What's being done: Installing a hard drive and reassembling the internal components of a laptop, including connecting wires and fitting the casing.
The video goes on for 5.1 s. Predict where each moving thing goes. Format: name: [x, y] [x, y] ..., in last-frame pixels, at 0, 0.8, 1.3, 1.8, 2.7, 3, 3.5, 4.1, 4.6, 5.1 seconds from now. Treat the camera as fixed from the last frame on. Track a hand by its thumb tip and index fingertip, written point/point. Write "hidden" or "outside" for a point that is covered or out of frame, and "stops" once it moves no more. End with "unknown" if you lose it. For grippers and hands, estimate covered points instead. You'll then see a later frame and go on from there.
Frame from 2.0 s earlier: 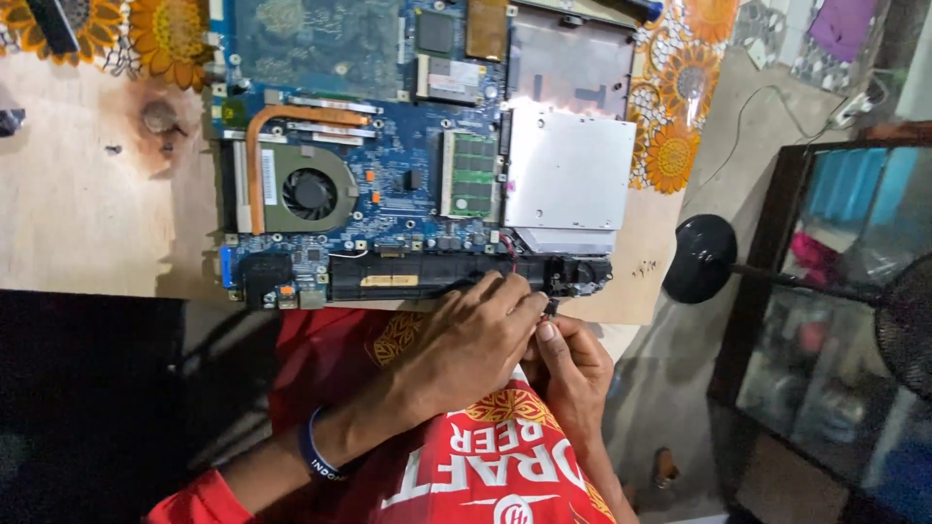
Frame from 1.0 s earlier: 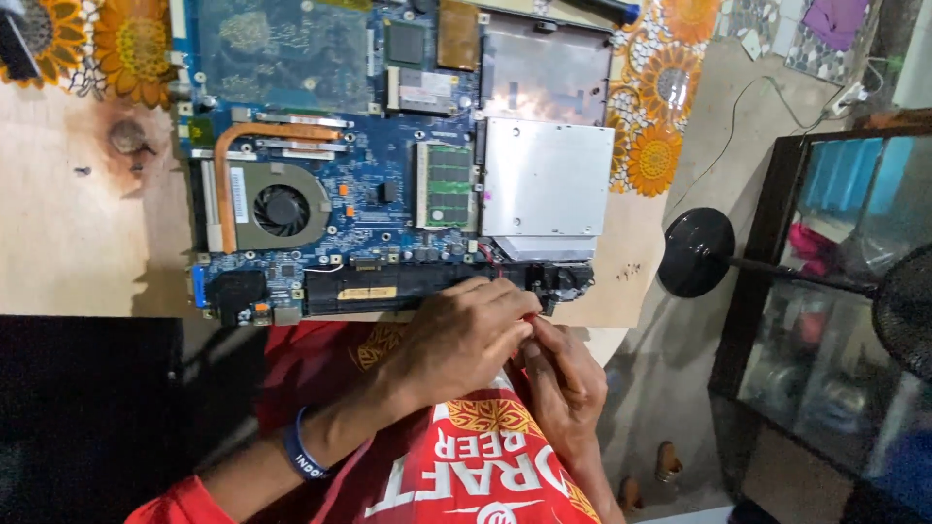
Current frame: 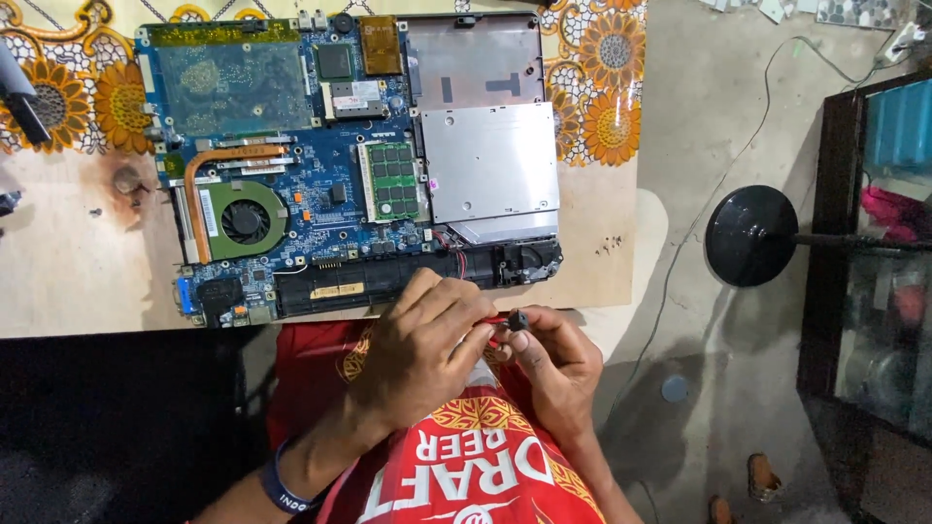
black power jack with red wires: [515, 320] [501, 310] [500, 309] [497, 302] hidden hidden [515, 277] [498, 277] stops
left hand: [484, 321]/[490, 314] [497, 312]/[503, 305] [495, 310]/[502, 309] [501, 309]/[503, 295] [517, 267]/[515, 263] [514, 279]/[514, 269] [512, 271]/[504, 281] [485, 274]/[484, 277] [493, 267]/[481, 276] [498, 274]/[492, 276]
right hand: [518, 340]/[518, 314] [512, 326]/[504, 310] [503, 317]/[494, 299] [501, 312]/[493, 292] [560, 292]/[560, 275] [574, 283]/[578, 268] [519, 290]/[527, 264] [511, 281]/[510, 269] stops

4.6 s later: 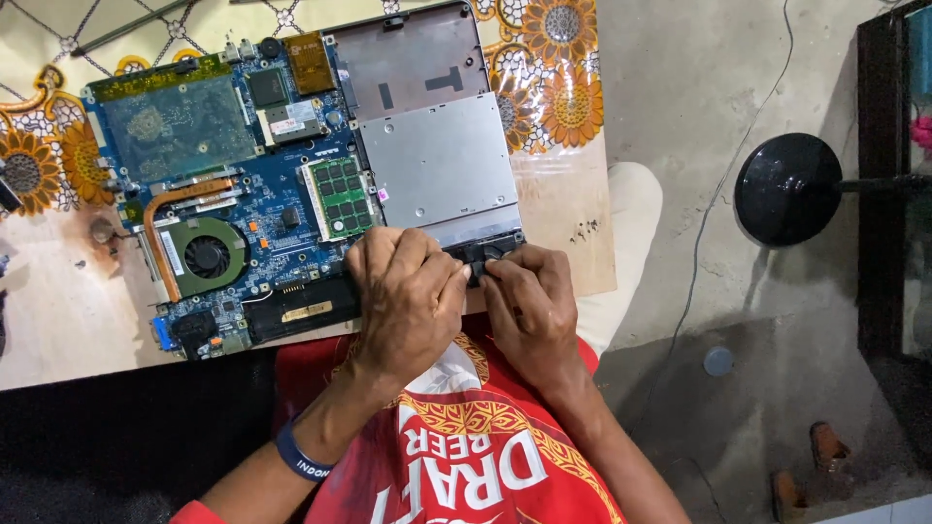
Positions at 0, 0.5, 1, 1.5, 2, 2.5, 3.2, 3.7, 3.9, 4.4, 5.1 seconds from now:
left hand: [467, 261]/[456, 272] [473, 267]/[468, 271] [465, 272]/[469, 266] [463, 270]/[466, 272] [470, 277]/[472, 277] [466, 281]/[469, 276] [479, 272]/[473, 273] [482, 271]/[473, 260] [480, 270]/[475, 246] [478, 265]/[485, 255] [488, 264]/[467, 262]
right hand: [487, 275]/[486, 262] [486, 273]/[488, 257] [550, 275]/[552, 261] [488, 293]/[488, 278] [488, 292]/[486, 280] [493, 292]/[492, 275] [493, 279]/[491, 268] [498, 281]/[491, 270] [492, 285]/[493, 271] [525, 275]/[526, 264] [495, 279]/[495, 269]

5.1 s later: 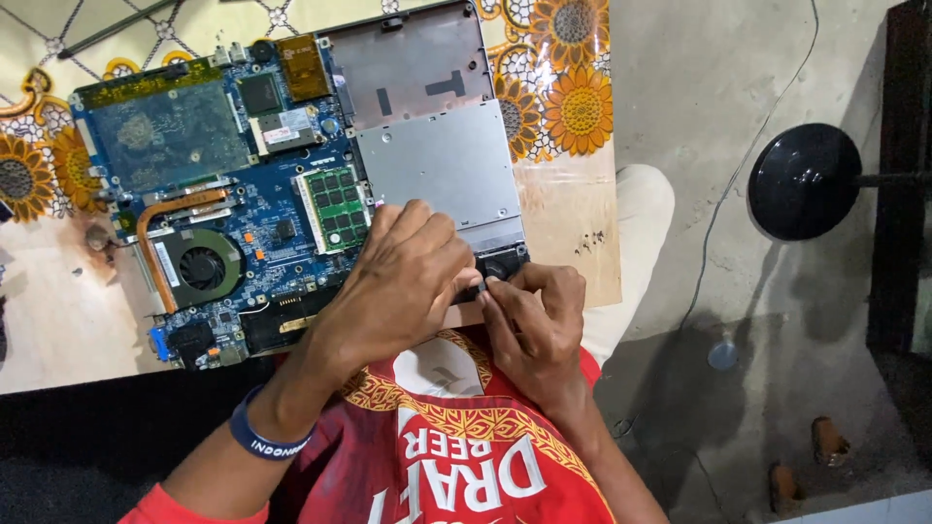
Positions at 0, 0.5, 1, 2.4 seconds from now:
left hand: [478, 274]/[457, 270] [484, 256]/[464, 254] [473, 279]/[463, 273] [477, 274]/[474, 263]

